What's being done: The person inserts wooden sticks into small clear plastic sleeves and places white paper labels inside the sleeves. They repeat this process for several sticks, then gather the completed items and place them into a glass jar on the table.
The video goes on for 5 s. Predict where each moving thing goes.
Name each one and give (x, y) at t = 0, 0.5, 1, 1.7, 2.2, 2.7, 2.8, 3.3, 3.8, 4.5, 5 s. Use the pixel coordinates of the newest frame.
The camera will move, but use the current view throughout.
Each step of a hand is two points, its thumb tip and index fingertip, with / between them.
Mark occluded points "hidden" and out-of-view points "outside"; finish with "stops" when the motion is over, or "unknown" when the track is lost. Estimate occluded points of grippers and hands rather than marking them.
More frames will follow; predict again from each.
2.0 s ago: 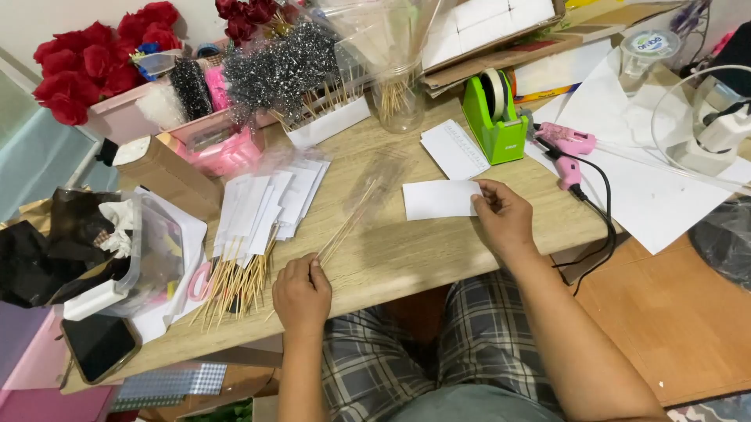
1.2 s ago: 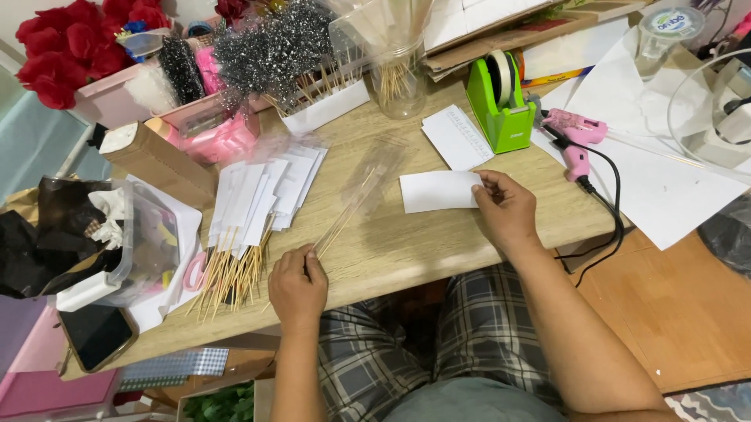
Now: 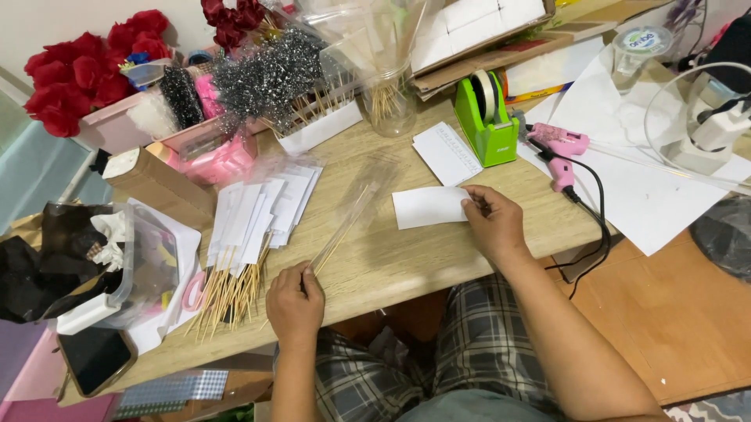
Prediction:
white paper label: (431, 206) (433, 205) (434, 204) (433, 204) (432, 203) (433, 203) (434, 201) (471, 186) (469, 200) (462, 222) (470, 212)
wooden stick with clear plastic sleeve: (343, 229) (342, 229) (341, 231) (340, 233) (341, 233) (340, 232) (340, 233) (335, 236) (334, 299) (338, 299) (341, 302)
left hand: (309, 272)/(310, 268) (310, 273)/(311, 268) (309, 275)/(310, 270) (306, 274)/(309, 270) (307, 276)/(310, 267) (306, 275)/(309, 267) (306, 277)/(310, 267) (302, 287)/(310, 280) (316, 316)/(328, 315) (319, 320)/(327, 316) (320, 323)/(333, 317)
right hand: (465, 203)/(465, 191) (469, 202)/(468, 189) (469, 201)/(469, 188) (468, 200)/(468, 187) (468, 199)/(466, 188) (469, 199)/(467, 188) (470, 199)/(469, 189) (512, 200)/(522, 190) (520, 205)/(534, 184) (512, 218)/(522, 196) (526, 216)/(537, 198)

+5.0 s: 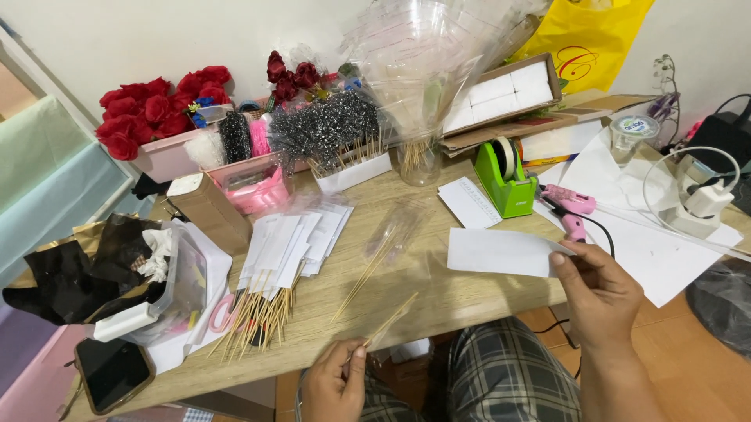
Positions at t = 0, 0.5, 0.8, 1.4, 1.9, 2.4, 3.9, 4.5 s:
white paper label: (507, 252) (495, 254) (473, 269) (465, 279) (464, 275) (465, 275) (486, 289) (495, 305)
wooden stick with clear plastic sleeve: (379, 331) (379, 331) (377, 336) (374, 338) (375, 339) (375, 339) (369, 334) (375, 352)
left hand: (360, 349)/(369, 346) (358, 352)/(365, 346) (353, 358)/(360, 355) (354, 357)/(357, 369) (355, 359)/(359, 366) (354, 358)/(359, 361) (350, 352)/(351, 346) (352, 366)/(353, 364)
right hand: (559, 258)/(568, 243) (538, 255)/(545, 241) (509, 269)/(510, 255) (498, 277)/(502, 261) (498, 277)/(498, 262) (500, 275)/(497, 261) (534, 269)/(522, 262) (539, 275)/(526, 273)

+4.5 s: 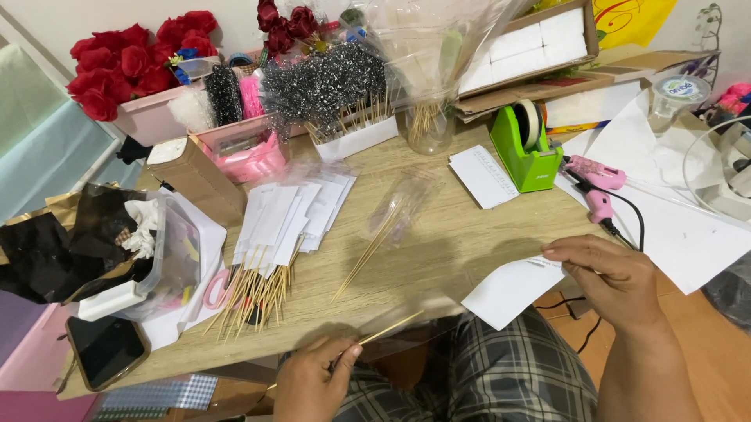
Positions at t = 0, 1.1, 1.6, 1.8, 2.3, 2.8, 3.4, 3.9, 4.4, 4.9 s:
white paper label: (513, 290) (526, 241) (502, 224) (492, 230) (495, 233) (502, 232) (520, 235) (506, 235) (485, 243) (496, 247)
wooden stick with clear plastic sleeve: (380, 333) (387, 316) (373, 300) (375, 300) (385, 313) (392, 313) (402, 312) (406, 309) (402, 311) (400, 314)
left hand: (356, 349)/(357, 344) (373, 337)/(376, 329) (361, 328)/(361, 315) (362, 327)/(357, 319) (372, 336)/(376, 331) (379, 334)/(387, 331) (388, 334)/(396, 331) (395, 331)/(403, 338) (390, 332)/(391, 349) (386, 333)/(387, 347)
right hand: (564, 259)/(550, 256) (585, 252)/(597, 248) (549, 255)/(559, 235) (544, 255)/(548, 242) (545, 251)/(550, 237) (552, 247)/(557, 231) (572, 250)/(575, 235) (552, 247)/(555, 231) (526, 247)/(524, 239) (535, 251)/(534, 242)

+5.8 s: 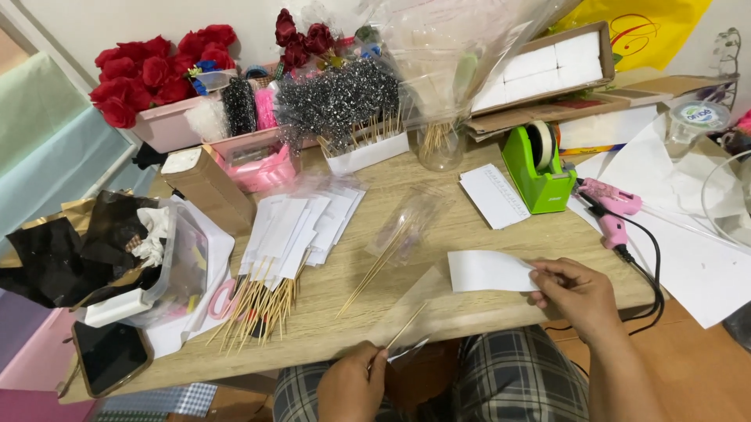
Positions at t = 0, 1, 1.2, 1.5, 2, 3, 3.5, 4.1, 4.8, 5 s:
white paper label: (492, 271) (505, 268) (511, 265) (508, 278) (499, 285) (508, 260) (506, 263) (504, 264) (501, 283) (509, 272)
wooden stick with clear plastic sleeve: (400, 333) (382, 306) (380, 298) (372, 304) (354, 314) (369, 290) (367, 282) stops
left hand: (383, 352)/(381, 362) (364, 318)/(362, 314) (359, 318)/(362, 306) (348, 322)/(351, 318) (333, 324)/(339, 320) (345, 309)/(353, 286) (413, 293)/(420, 278) (431, 279)/(425, 273) stops
right hand: (534, 275)/(530, 265) (547, 267)/(549, 260) (557, 265)/(557, 253) (557, 264)/(549, 255) (540, 262)/(533, 249) (548, 233)/(541, 224) (544, 236)/(534, 228) (539, 238)/(532, 231) (529, 254)/(535, 223) (542, 245)/(538, 236)

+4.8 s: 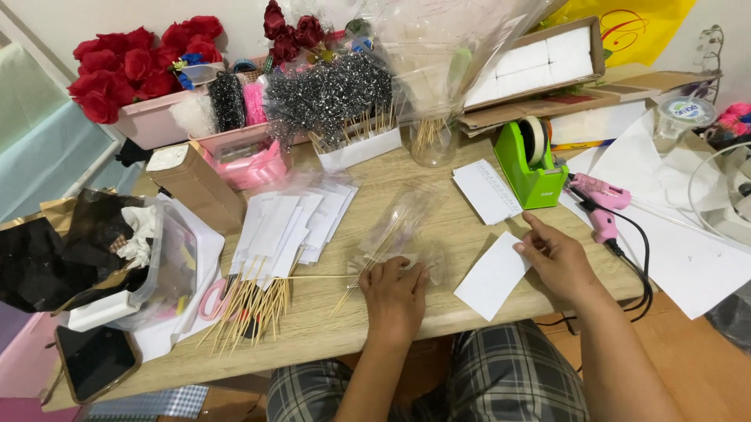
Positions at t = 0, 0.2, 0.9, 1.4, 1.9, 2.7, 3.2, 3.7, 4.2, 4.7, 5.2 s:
white paper label: (493, 275) (500, 264) (477, 259) (480, 261) (477, 261) (470, 252) (492, 261) (493, 263) (498, 264) (517, 245) (492, 270)
left hand: (426, 272)/(421, 266) (426, 273)/(420, 267) (428, 274)/(422, 269) (427, 275)/(423, 269) (428, 275)/(423, 269) (437, 282)/(428, 270) (448, 295)/(434, 274) (437, 286)/(435, 279) (429, 283)/(428, 280) (429, 280)/(429, 284) (429, 271)/(428, 291)
right hand: (521, 247)/(526, 216) (533, 237)/(529, 229) (512, 238)/(507, 234) (515, 239)/(509, 235) (511, 240)/(506, 235) (507, 237)/(505, 231) (521, 266)/(521, 241) (518, 269)/(516, 245) (535, 273)/(534, 248) (555, 257)/(559, 234) (531, 274)/(529, 245)

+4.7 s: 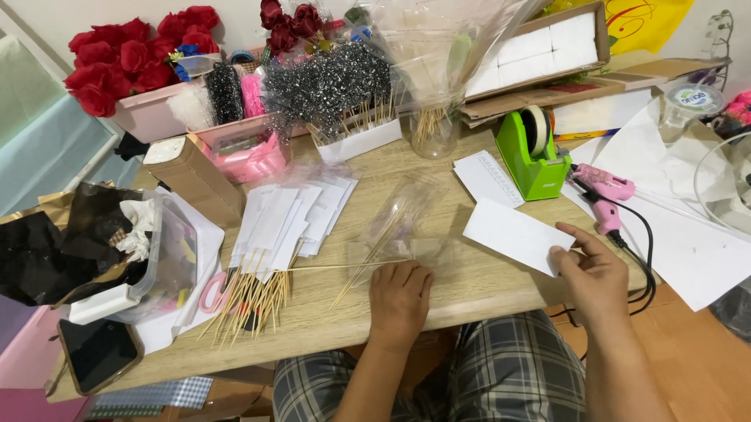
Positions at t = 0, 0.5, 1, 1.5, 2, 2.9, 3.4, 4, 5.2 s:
white paper label: (518, 237) (492, 262) (493, 260) (484, 251) (482, 251) (476, 255) (502, 254) (509, 262) (491, 287)
wooden stick with clear plastic sleeve: (360, 265) (360, 264) (360, 265) (361, 266) (360, 268) (361, 287) (394, 290) (388, 296) (435, 300)
left hand: (428, 273)/(428, 277) (428, 264)/(427, 284) (421, 269)/(429, 274) (424, 272)/(432, 275) (436, 275)/(433, 275) (458, 290)/(436, 263) (367, 293)/(379, 288) (359, 295)/(373, 291) (344, 321)/(364, 306)
right hand: (555, 249)/(559, 226) (531, 266)/(529, 237) (526, 250)/(519, 224) (522, 243)/(517, 216) (521, 244)/(515, 219) (513, 252)/(511, 230) (542, 247)/(540, 222) (552, 256)/(551, 226) (539, 287)/(536, 266)

